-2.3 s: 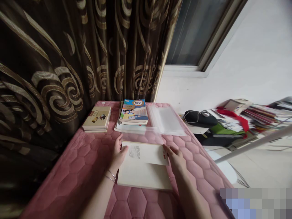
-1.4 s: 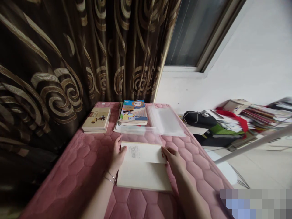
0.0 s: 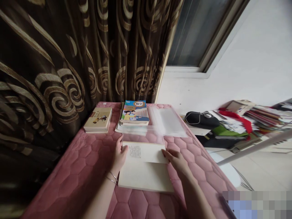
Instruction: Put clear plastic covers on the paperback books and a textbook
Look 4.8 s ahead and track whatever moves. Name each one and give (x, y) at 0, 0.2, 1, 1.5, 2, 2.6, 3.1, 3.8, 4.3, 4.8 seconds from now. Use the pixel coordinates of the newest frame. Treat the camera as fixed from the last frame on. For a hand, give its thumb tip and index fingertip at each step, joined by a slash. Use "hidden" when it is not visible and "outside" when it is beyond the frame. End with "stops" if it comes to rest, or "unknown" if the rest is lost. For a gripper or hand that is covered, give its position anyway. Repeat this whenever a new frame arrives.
left hand: (127, 145)/(123, 136) (127, 145)/(123, 137) (128, 145)/(124, 139) (126, 145)/(123, 151) (126, 145)/(124, 152) (125, 144)/(123, 151) (125, 145)/(123, 151) (125, 143)/(124, 151) (126, 144)/(124, 151) (127, 145)/(122, 142)

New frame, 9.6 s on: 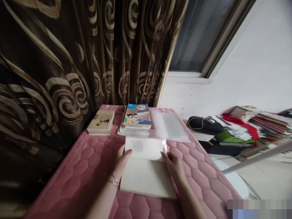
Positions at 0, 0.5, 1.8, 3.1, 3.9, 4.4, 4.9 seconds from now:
left hand: (134, 150)/(132, 145) (133, 148)/(132, 146) (132, 150)/(131, 145) (130, 147)/(130, 149) stops
right hand: (163, 151)/(168, 161) (163, 156)/(166, 161) (162, 152)/(167, 160) (164, 150)/(166, 159) (163, 151)/(165, 158) (163, 153)/(161, 154) (164, 150)/(164, 158)

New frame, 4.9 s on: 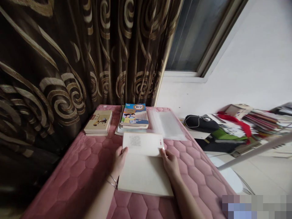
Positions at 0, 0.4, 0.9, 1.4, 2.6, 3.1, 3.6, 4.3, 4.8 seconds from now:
left hand: (129, 147)/(130, 149) (129, 147)/(130, 148) (129, 147)/(129, 149) (128, 147)/(127, 150) (128, 148)/(128, 147) (129, 147)/(129, 147) (128, 146)/(128, 147) (128, 146)/(127, 150) (139, 162)/(140, 155)

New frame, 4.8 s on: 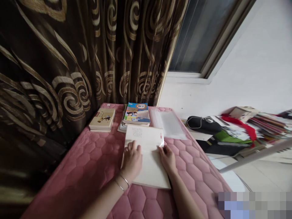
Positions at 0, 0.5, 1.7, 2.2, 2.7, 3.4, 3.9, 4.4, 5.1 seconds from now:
open cream paperback book: (146, 155) (144, 154) (141, 170) stops
clear plastic book cover: (145, 134) (144, 134) (140, 146) stops
left hand: (139, 156)/(140, 150) (145, 183)/(152, 176) (140, 161)/(139, 150) (140, 156)/(138, 151) (136, 150)/(132, 139) (134, 148)/(132, 139) (134, 148)/(129, 137) (131, 148)/(130, 138) (133, 148)/(131, 140)
right hand: (158, 145)/(159, 150) (158, 145)/(159, 149) (157, 154)/(155, 148) (148, 157)/(143, 156) (148, 157)/(144, 155) (135, 144)/(138, 137) (144, 143)/(151, 139) (127, 142)/(130, 137) (148, 146)/(153, 141)

